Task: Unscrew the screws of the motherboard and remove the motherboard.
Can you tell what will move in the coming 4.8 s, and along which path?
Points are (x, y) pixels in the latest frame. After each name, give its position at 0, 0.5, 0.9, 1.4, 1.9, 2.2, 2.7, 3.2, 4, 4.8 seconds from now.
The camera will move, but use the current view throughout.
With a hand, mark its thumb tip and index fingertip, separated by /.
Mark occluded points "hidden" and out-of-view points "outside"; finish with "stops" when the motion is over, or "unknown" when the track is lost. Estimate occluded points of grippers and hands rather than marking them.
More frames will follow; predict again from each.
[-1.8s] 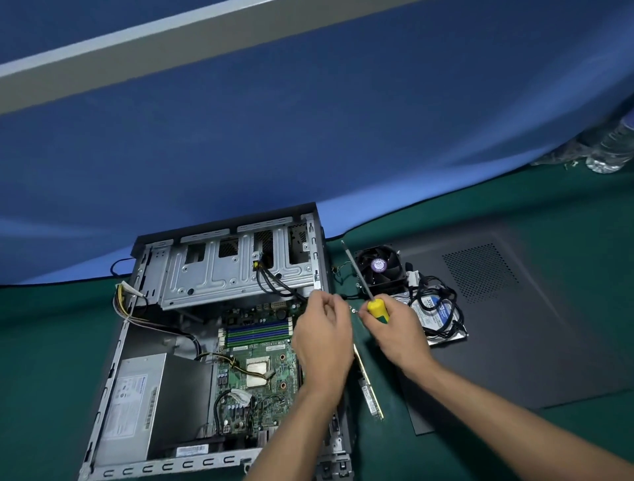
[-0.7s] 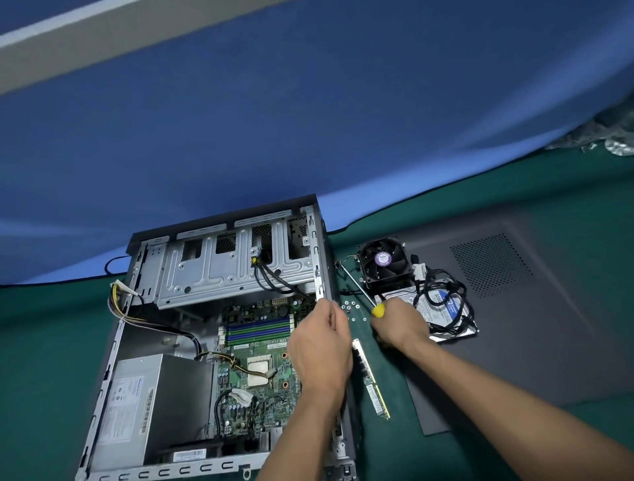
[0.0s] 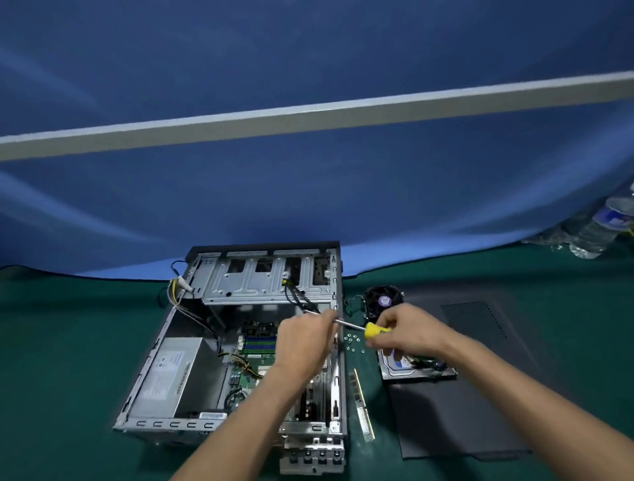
yellow and green screwdriver: (371, 330) (253, 305) (237, 319) (230, 327) (225, 329) (220, 329) (221, 332) (217, 325) stops
left hand: (341, 316)/(338, 310) (236, 313)/(243, 314) (208, 311)/(208, 326) (209, 315)/(206, 336) (207, 314)/(206, 332) (206, 314)/(208, 330) (194, 301)/(196, 319) (192, 301)/(195, 315) (201, 305)/(204, 323) (201, 307)/(204, 322)
right hand: (365, 345)/(376, 344) (263, 288)/(278, 288) (244, 301)/(252, 301) (232, 312)/(241, 308) (220, 313)/(231, 308) (216, 313)/(226, 308) (216, 300)/(229, 303) (213, 304)/(220, 300) (207, 305)/(218, 299) (207, 307)/(214, 299)

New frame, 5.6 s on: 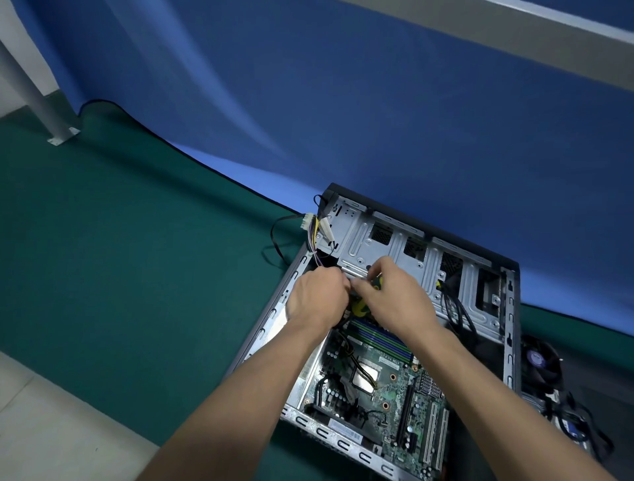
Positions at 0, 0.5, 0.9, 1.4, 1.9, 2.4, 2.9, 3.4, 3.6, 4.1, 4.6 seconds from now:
yellow and green screwdriver: (360, 308) (360, 311) (360, 313) (363, 313) (360, 310) (363, 311) (364, 310) (368, 312) (370, 309) (381, 309) (417, 318)
left hand: (334, 273)/(336, 291) (333, 274)/(335, 293) (335, 272)/(332, 292) (333, 275)/(335, 292) (334, 273)/(332, 292) (337, 270)/(332, 292) (345, 276)/(336, 295) (337, 306)/(336, 311) (334, 312)/(334, 316) (334, 322)/(333, 326) (336, 315)/(338, 322)
right hand: (358, 278)/(367, 275) (356, 279)/(369, 277) (363, 280)/(367, 278) (358, 267)/(377, 276) (359, 285)/(372, 274) (367, 279)/(375, 268) (365, 284)/(370, 272) (370, 291)/(375, 281) (369, 291)/(374, 279) (388, 292)/(391, 286) (425, 317)/(425, 312)

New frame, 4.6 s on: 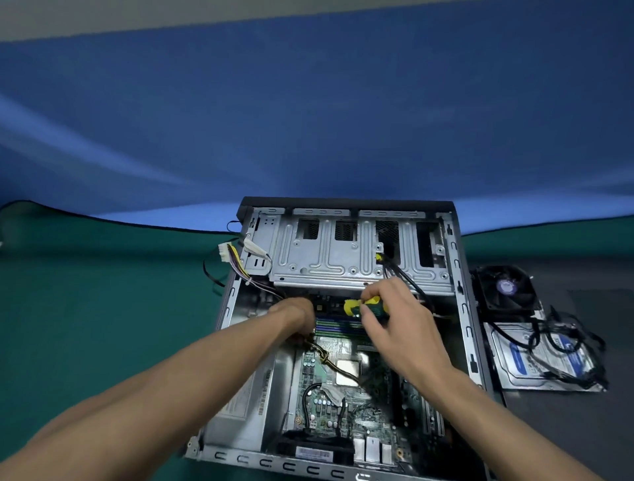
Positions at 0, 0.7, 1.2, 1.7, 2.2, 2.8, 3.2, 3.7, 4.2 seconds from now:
yellow and green screwdriver: (353, 308) (361, 327) (359, 337) (359, 338) (360, 339) (359, 340) (358, 339) (361, 345) (443, 337)
left hand: (301, 323)/(301, 331) (301, 328)/(306, 326) (303, 329)/(305, 318) (302, 328)/(305, 319) (303, 331)/(305, 321) (302, 327)/(304, 317) (301, 332)/(304, 325) (334, 334)/(326, 345) (416, 329)/(404, 340)
right hand: (359, 305)/(359, 299) (366, 338)/(370, 328) (368, 355)/(369, 332) (366, 355)/(369, 331) (365, 356)/(367, 333) (365, 358)/(368, 333) (364, 356)/(367, 333) (363, 350)/(365, 343) (403, 334)/(413, 367)

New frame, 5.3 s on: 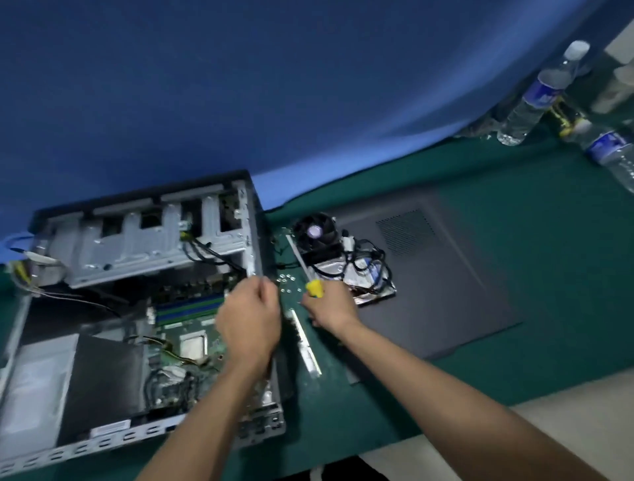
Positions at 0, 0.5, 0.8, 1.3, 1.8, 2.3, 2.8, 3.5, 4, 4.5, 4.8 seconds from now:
yellow and green screwdriver: (314, 288) (295, 274) (299, 273) (279, 279) (108, 307) (81, 378) (88, 386) (65, 403) (61, 406) (74, 407) (65, 401)
left hand: (265, 282)/(265, 308) (262, 280)/(260, 307) (262, 279)/(260, 305) (261, 285)/(250, 281) (104, 318)/(110, 309) (72, 319)/(83, 334) (72, 317)/(79, 336) (67, 316)/(85, 326) (66, 314)/(81, 327) (63, 315)/(82, 330) (64, 314)/(76, 331)
right hand: (304, 298)/(307, 304) (304, 285)/(300, 286) (296, 281)/(298, 284) (279, 294)/(288, 294) (101, 268)/(126, 269) (65, 351)/(88, 339) (77, 357)/(100, 350) (49, 380)/(73, 365) (37, 388)/(67, 369) (51, 381)/(70, 370) (36, 373)/(55, 360)

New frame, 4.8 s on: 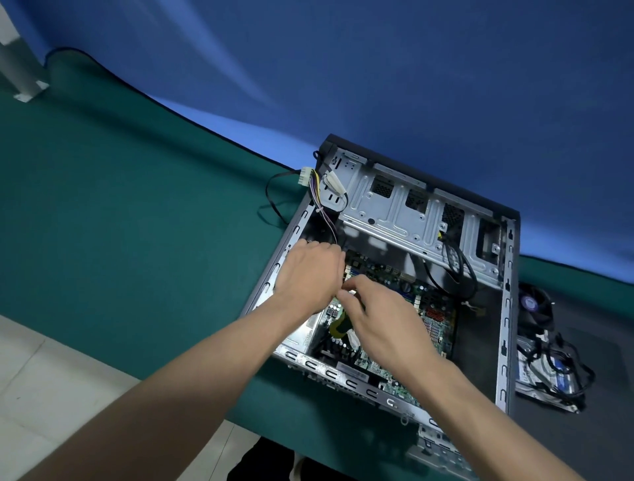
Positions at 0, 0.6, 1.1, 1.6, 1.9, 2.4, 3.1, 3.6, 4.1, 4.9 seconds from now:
yellow and green screwdriver: (339, 326) (340, 331) (341, 331) (345, 331) (345, 329) (339, 324) (355, 326) (348, 328) (345, 333) (357, 343)
left hand: (338, 243)/(332, 261) (337, 245)/(333, 261) (339, 245)/(333, 263) (338, 245)/(333, 264) (338, 245)/(331, 261) (337, 249)/(333, 259) (337, 248)/(333, 265) (339, 247)/(332, 265) (339, 247)/(332, 264) (348, 260)/(348, 264)
right hand: (335, 289)/(336, 283) (339, 305)/(343, 290) (341, 300)/(341, 292) (348, 294)/(350, 293) (348, 294)/(347, 270) (346, 285)/(342, 283) (366, 305)/(367, 293) (346, 290)/(351, 299) (349, 308)/(351, 297) (364, 329)/(368, 315)

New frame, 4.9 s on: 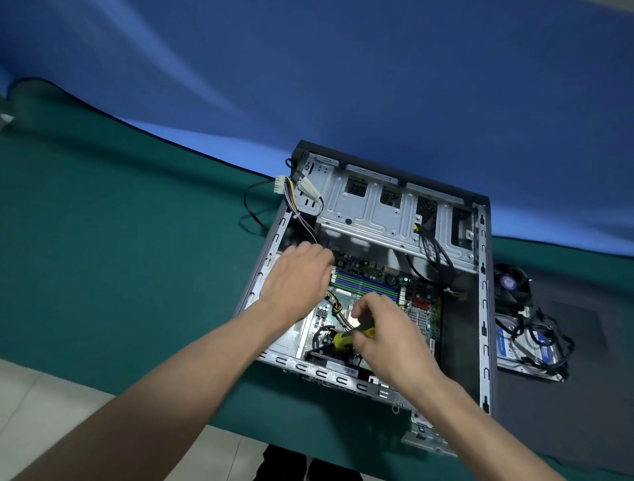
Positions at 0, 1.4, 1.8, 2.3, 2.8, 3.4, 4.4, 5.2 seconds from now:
yellow and green screwdriver: (343, 341) (438, 307) (458, 323) (536, 299) (533, 306) (551, 313) (482, 313) (484, 339)
small silver screw: hidden (367, 304) (379, 289) (439, 301) (508, 314) hidden hidden hidden
left hand: (328, 261)/(330, 265) (355, 289)/(368, 301) (383, 280)/(392, 278) (444, 284)/(461, 285) (495, 309)/(516, 316) (532, 322)/(550, 338) (491, 286)/(488, 291) (492, 286)/(495, 292)
right hand: (349, 327)/(351, 313) (461, 308)/(470, 298) (476, 347)/(471, 323) (502, 307)/(530, 336) (507, 318)/(521, 334) (527, 331)/(543, 344) (469, 316)/(468, 322) (477, 338)/(479, 363)

